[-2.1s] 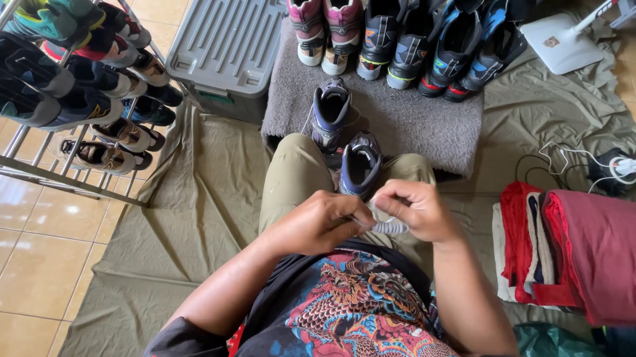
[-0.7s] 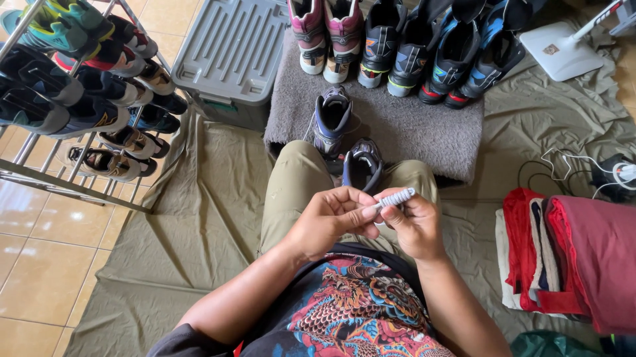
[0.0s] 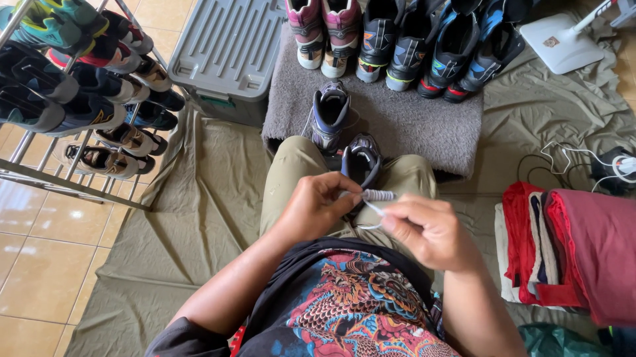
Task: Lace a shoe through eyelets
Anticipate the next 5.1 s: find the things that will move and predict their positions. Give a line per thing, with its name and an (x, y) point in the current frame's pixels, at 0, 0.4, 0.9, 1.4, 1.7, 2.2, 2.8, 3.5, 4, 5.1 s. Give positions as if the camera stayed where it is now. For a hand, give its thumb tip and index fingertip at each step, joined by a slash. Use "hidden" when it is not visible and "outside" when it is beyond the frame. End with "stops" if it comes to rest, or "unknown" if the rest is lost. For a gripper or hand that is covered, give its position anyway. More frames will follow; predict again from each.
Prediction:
coiled grey shoelace: (377, 196) (385, 211) (385, 228) (372, 196) (386, 232) (370, 199) (370, 192) (380, 197) (386, 237) (389, 220)
left hand: (358, 202)/(362, 193) (363, 216)/(368, 209) (365, 225)/(372, 221) (355, 198)/(359, 196) (366, 228)/(372, 227) (354, 199)/(358, 197) (352, 196)/(357, 192) (355, 200)/(358, 197) (364, 230)/(369, 227) (364, 221)/(362, 207)
right hand: (383, 217)/(371, 216) (365, 219)/(366, 221) (390, 198)/(386, 202) (360, 232)/(359, 242) (383, 197)/(379, 201) (367, 225)/(366, 234) (353, 226)/(357, 237) (354, 218)/(358, 231) (375, 206)/(374, 212) (361, 202)/(360, 211)

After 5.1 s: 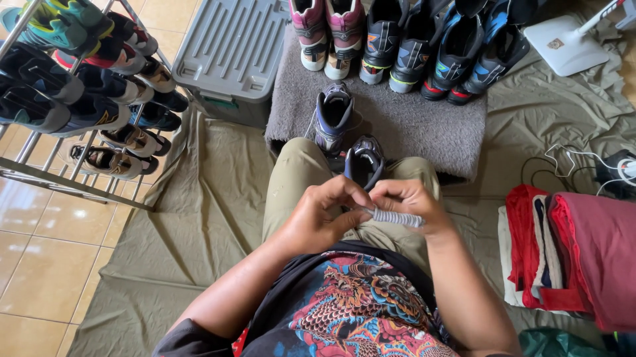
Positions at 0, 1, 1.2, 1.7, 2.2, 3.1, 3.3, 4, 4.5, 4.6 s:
coiled grey shoelace: (396, 217) (399, 213) (385, 196) (402, 244) (394, 179) (392, 174) (392, 173) (394, 179) stops
left hand: (371, 218)/(369, 203) (370, 213)/(361, 209) (360, 200)/(348, 202) (376, 227)/(384, 230) (369, 192)/(369, 179) stops
right hand: (367, 199)/(367, 208) (371, 198)/(368, 206) (358, 220)/(360, 228) (393, 200)/(389, 202) (373, 190)/(376, 193) (383, 191)/(390, 190) (383, 192)/(386, 189) (384, 197)/(378, 195) (375, 194)/(373, 191) (376, 195)/(372, 192)

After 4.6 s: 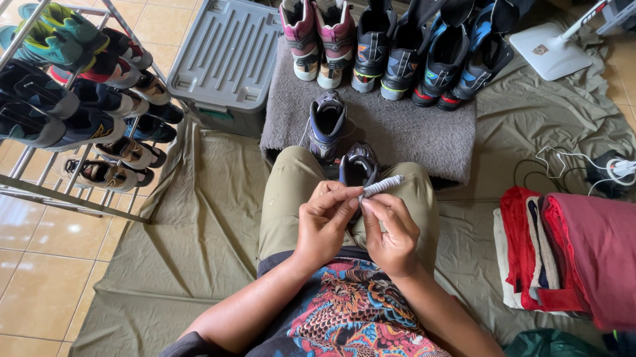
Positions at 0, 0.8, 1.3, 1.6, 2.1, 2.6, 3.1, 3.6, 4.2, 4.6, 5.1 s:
purple hiking shoe: (359, 166) (359, 166) (359, 166) (359, 166) (359, 166) (359, 166) (359, 166) (353, 167) (360, 178) (444, 171) (471, 164)
coiled grey shoelace: (382, 185) (381, 193) (382, 191) (379, 194) (368, 228) (372, 238) (364, 226) (358, 175) hidden hidden hidden
grey shoelace threaded in shoe: hidden hidden hidden hidden hidden hidden hidden hidden (335, 99) (335, 99) (346, 107)
left hand: (357, 199)/(359, 186) (357, 206)/(369, 198) (361, 211)/(364, 186) (356, 212)/(359, 187) (369, 235)/(375, 232) (376, 232)/(381, 233) (371, 231)/(372, 230) (342, 198)/(334, 181) (335, 183)/(333, 177) (336, 172)/(324, 141) (337, 169)/(324, 158)
right hand: (366, 202)/(362, 199) (369, 205)/(366, 207) (365, 204)/(371, 197) (362, 207)/(361, 204) (371, 219)/(373, 219) (370, 213)/(370, 215) (375, 214)/(378, 198) (356, 178)/(363, 169) (374, 189)/(377, 194) (485, 179)/(483, 176) (488, 173)/(501, 167)

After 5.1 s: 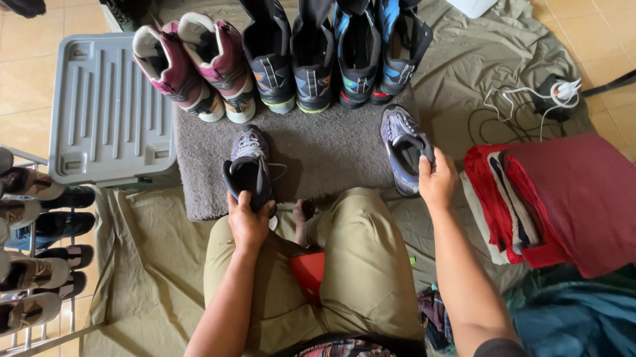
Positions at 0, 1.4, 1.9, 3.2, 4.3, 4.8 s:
purple hiking shoe: (406, 150) (371, 133) stops
purple hiking shoe: (248, 167) (281, 190) (282, 174) (275, 213) (249, 225) (260, 230)
grey shoelace threaded in shoe: (250, 145) (271, 170) (257, 172) (245, 205) (222, 220) (231, 223)
left hand: (272, 204)/(254, 198) (299, 241)/(282, 243) (287, 254)/(286, 245) (310, 265)/(283, 233) (303, 250)/(307, 250) (259, 268)/(238, 234)
right hand: (425, 156)/(435, 147) (305, 189)/(306, 189) (320, 204)/(320, 197) (313, 210)/(313, 201) (275, 236)/(271, 230) (297, 247)/(295, 238)

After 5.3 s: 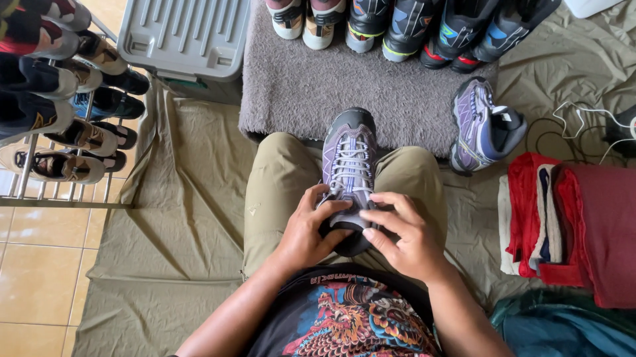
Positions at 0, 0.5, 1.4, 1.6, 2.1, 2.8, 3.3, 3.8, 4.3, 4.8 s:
purple hiking shoe: (349, 177) (363, 176) (400, 186) (399, 184) (395, 178) (380, 184) (388, 195) (392, 192) (385, 201) (386, 200)
grey shoelace threaded in shoe: (350, 166) (367, 173) (404, 184) (405, 185) (399, 173) (386, 169) (375, 195) (354, 199) (384, 209) (413, 214)
left hand: (347, 233)/(349, 202) (345, 220)/(355, 205) (347, 202)/(361, 195) (347, 198)/(362, 189) (344, 175)/(356, 166) (326, 183)/(337, 177) (354, 216)/(357, 220) (363, 234)/(361, 236) (352, 228)/(362, 215) (342, 226)/(361, 212)
right hand: (366, 230)/(362, 213) (379, 203)/(378, 189) (408, 207)/(407, 192) (414, 198)/(412, 186) (391, 201)/(396, 201) (488, 144)/(489, 148) (393, 185)/(395, 179) (382, 207)/(369, 203) (422, 228)/(416, 230) (447, 199)/(459, 177)

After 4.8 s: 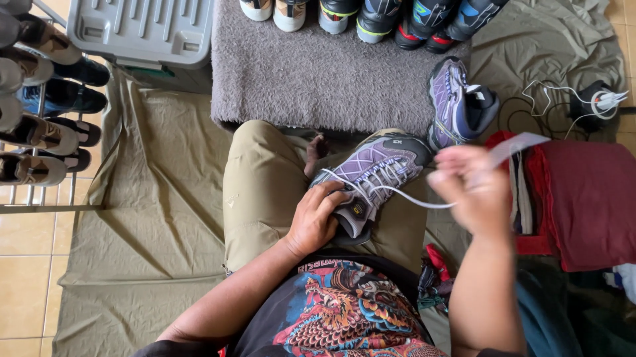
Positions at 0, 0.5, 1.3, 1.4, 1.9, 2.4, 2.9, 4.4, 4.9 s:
purple hiking shoe: (372, 180) (371, 178) (366, 177) (366, 178) (368, 173) (356, 182) (356, 187) (370, 181) (369, 181)
grey shoelace threaded in shoe: (399, 193) (371, 181) (409, 233) (385, 210) (344, 185) (362, 197) (372, 183) (376, 185) (428, 210)
right hand: (432, 175)/(443, 152) (381, 204)/(381, 181) (466, 176)/(470, 169) (422, 178)/(430, 167) (363, 195)/(352, 169) (363, 173)/(367, 148) (366, 145)/(365, 152) (410, 205)/(405, 207) (561, 207)/(569, 197)

